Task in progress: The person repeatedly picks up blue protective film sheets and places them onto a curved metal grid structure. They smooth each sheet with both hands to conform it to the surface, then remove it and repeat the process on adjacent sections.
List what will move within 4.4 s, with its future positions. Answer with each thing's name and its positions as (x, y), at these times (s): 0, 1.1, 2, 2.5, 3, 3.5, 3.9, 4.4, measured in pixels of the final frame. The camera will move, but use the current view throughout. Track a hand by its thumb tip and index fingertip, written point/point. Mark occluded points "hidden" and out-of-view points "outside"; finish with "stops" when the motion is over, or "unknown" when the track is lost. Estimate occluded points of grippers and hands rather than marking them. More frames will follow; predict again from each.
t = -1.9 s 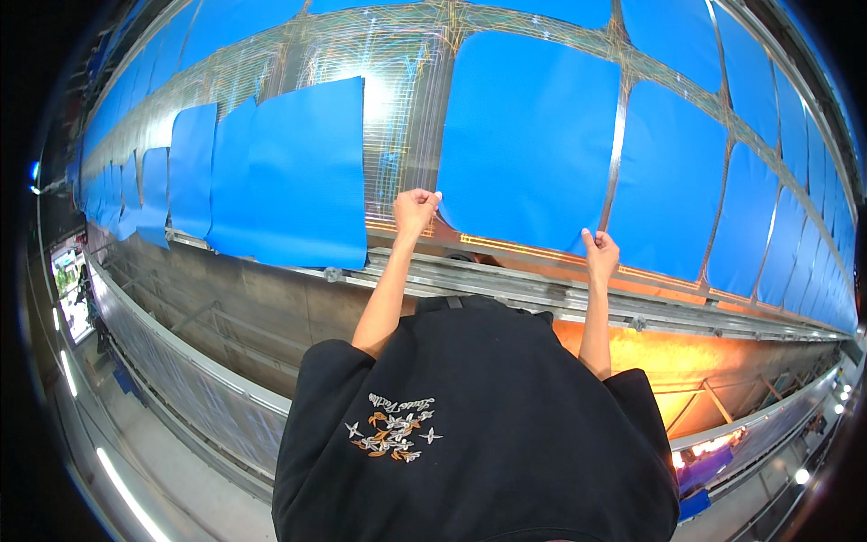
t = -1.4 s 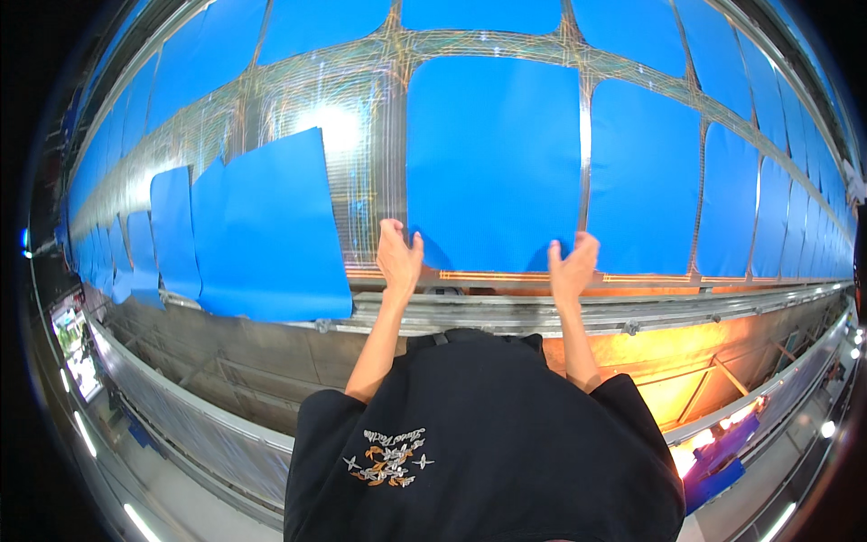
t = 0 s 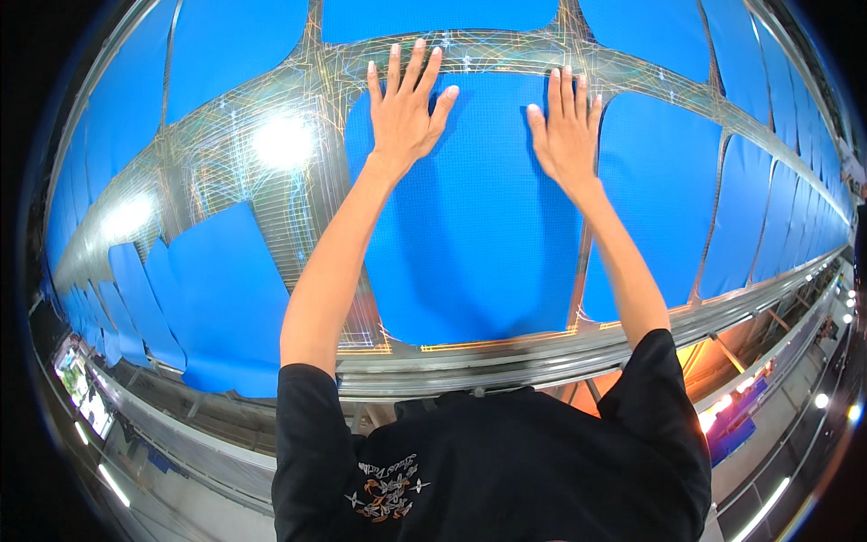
blue film sheet: (474, 210) (474, 210) (474, 210) (474, 210) (474, 210) (464, 183) (448, 185) (469, 214)
left hand: (456, 91)/(438, 49) (430, 104)/(407, 67) (403, 176)/(371, 141) (432, 137)/(423, 98) (447, 179)/(424, 138) (377, 326)/(376, 317) (400, 316)/(396, 335) (422, 346)/(420, 362)
right hand: (527, 113)/(550, 74) (499, 136)/(540, 101) (502, 267)/(526, 230) (457, 343)/(441, 293) (473, 342)/(480, 289) (431, 307)/(449, 257) (466, 280)/(479, 236) (411, 327)/(398, 296)

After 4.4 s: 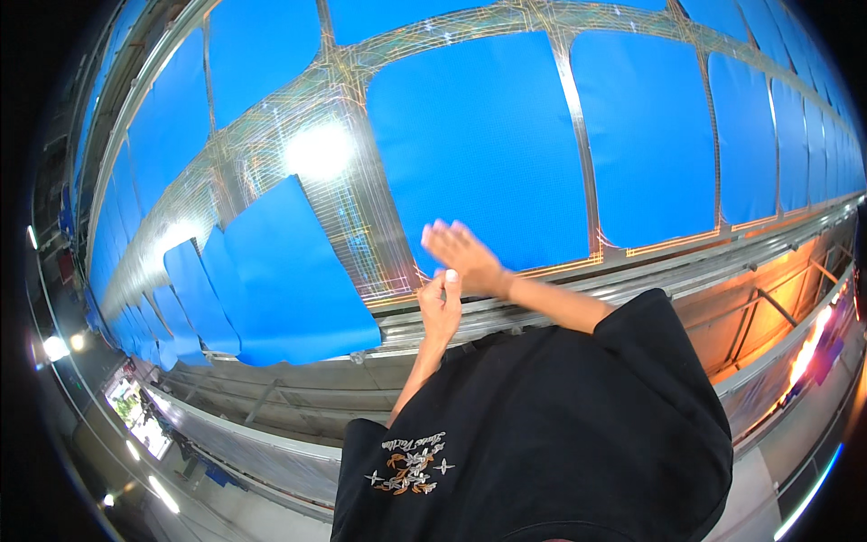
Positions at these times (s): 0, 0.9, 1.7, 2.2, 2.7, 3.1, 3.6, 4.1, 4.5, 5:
blue film sheet: (291, 278) (291, 278) (291, 278) (291, 278) (280, 295) (288, 357) (294, 398) (219, 202) (319, 195) (332, 198)
left hand: (449, 273)/(452, 293) (440, 124)/(406, 102) (457, 275)/(427, 256) (378, 374)/(378, 356) (297, 373)/(336, 350) (241, 366)/(249, 362) (338, 383)/(356, 394) (172, 267)/(190, 252) (278, 259)/(282, 259) (290, 266)/(291, 267)
right hand: (445, 270)/(428, 238) (480, 184)/(479, 144) (475, 298)/(476, 277) (393, 289)/(407, 284) (312, 316)/(316, 310) (343, 420)/(356, 385) (288, 427)/(307, 394) (242, 171)/(269, 159) (409, 219)/(417, 215) (417, 233)/(424, 231)

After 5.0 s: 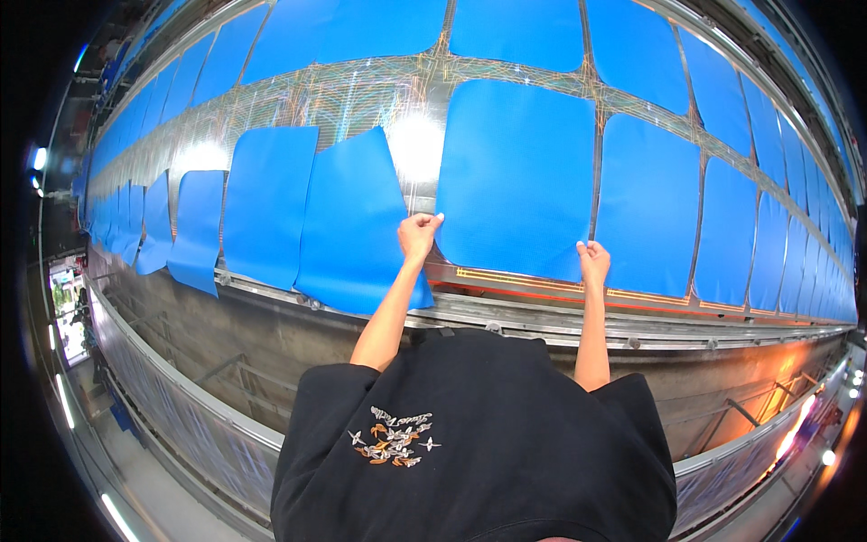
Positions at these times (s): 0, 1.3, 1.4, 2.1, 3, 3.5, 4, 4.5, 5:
left hand: (442, 216)/(434, 219) (441, 219)/(434, 223) (441, 219)/(434, 223) (441, 220)/(433, 224) (440, 225)/(434, 231) (438, 226)/(432, 233) (509, 218)/(502, 193) (453, 103)/(445, 107) (453, 103)/(445, 108)
right hand: (579, 242)/(581, 244) (578, 243)/(582, 246) (578, 243)/(582, 246) (578, 243)/(581, 245) (579, 241)/(585, 246) (578, 242)/(584, 248) (517, 232)/(533, 199) (600, 134)/(625, 132) (576, 151)/(599, 139)

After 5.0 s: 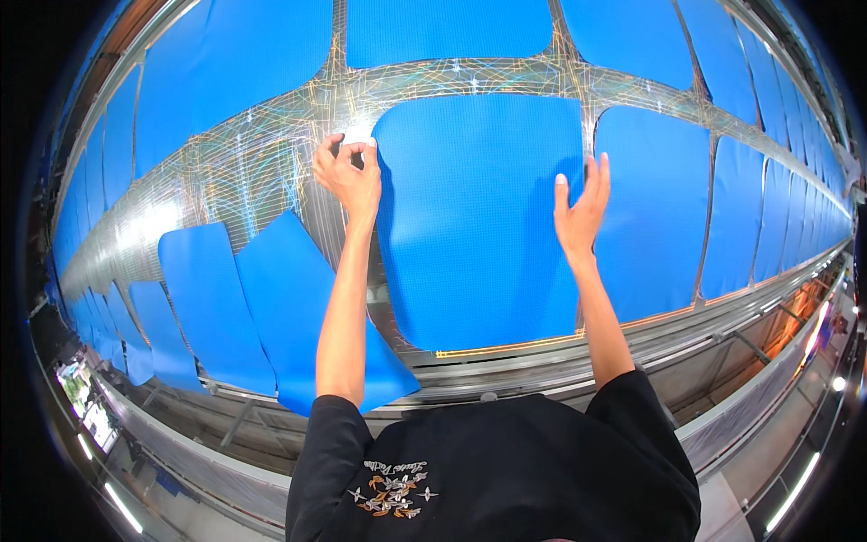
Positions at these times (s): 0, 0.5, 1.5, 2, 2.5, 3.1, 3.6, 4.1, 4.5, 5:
left hand: (373, 142)/(364, 151) (371, 142)/(363, 149) (356, 277)/(365, 272) (430, 329)/(429, 344) (427, 340)/(431, 357) (518, 270)/(498, 228) (453, 253)/(425, 218) (431, 116)/(405, 82) (473, 227)/(455, 188) (452, 359)/(438, 335)
right hand: (559, 179)/(590, 156) (470, 166)/(473, 118) (415, 140)/(417, 98) (435, 195)/(437, 153) (441, 292)/(438, 246) (507, 281)/(508, 244) (464, 308)/(457, 267) (529, 128)/(546, 92) (421, 378)/(411, 348) (472, 346)/(481, 348)

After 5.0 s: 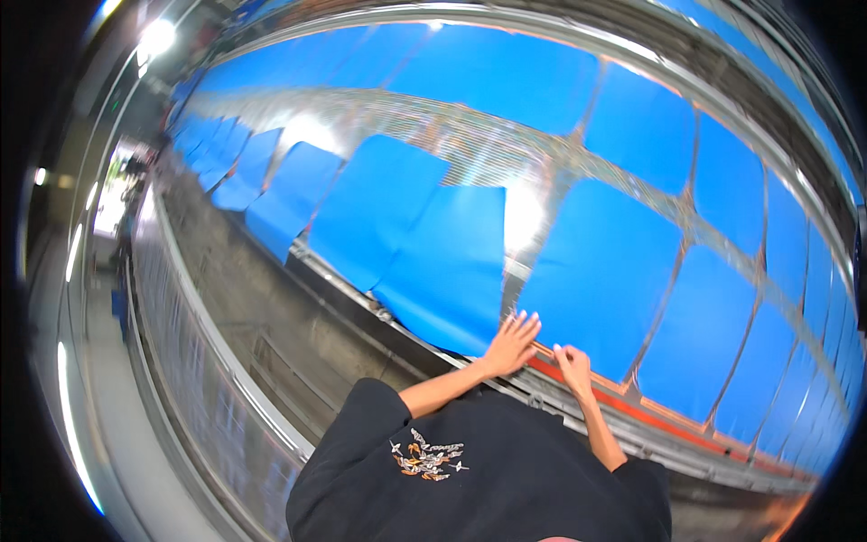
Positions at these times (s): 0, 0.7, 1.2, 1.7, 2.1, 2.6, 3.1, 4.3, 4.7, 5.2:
blue film sheet: (450, 268) (445, 252) (502, 225) (555, 333) (549, 313) (508, 309) (451, 285) (353, 255) (435, 153) (464, 160)
blue film sheet: (375, 207) (375, 207) (375, 207) (375, 207) (378, 209) (386, 209) (390, 209) (330, 189) stops
left hand: (536, 349)/(540, 324) (386, 356)/(391, 350) (347, 291)/(370, 296) (331, 253)/(337, 266) (327, 248)/(326, 262) (325, 232)/(318, 233) (333, 218)/(328, 222) (329, 192)/(354, 235) (381, 105)/(395, 113) (393, 154)/(400, 163)
right hand: (556, 347)/(555, 359) (497, 276)/(498, 276) (686, 367)/(706, 326) (675, 385)/(687, 366) (651, 423)/(660, 404) (610, 428)/(615, 403) (546, 429)/(556, 392) (387, 319)/(449, 284) (566, 134)/(573, 134) (541, 204)/(539, 209)

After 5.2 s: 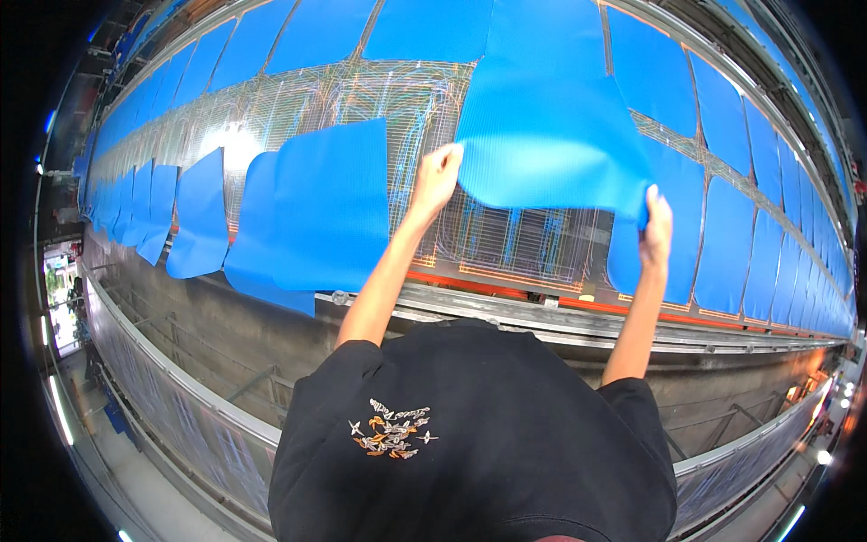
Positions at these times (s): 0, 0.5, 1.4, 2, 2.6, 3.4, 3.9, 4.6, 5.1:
blue film sheet: (553, 142) (520, 181) stops
left hand: (457, 148)/(462, 155) (444, 218)/(439, 218) (441, 221)/(437, 223) (441, 221)/(437, 223) (449, 197)/(442, 193) (450, 151)/(443, 155) (449, 152)/(442, 155) (446, 222)/(437, 227) (444, 233)/(438, 237)
right hand: (651, 187)/(640, 187) (575, 249)/(576, 251) (570, 253)/(574, 256) (569, 254)/(573, 257) (576, 227)/(584, 224) (585, 195)/(588, 201) (585, 195)/(588, 200) (573, 251)/(575, 258) (570, 270)/(570, 277)

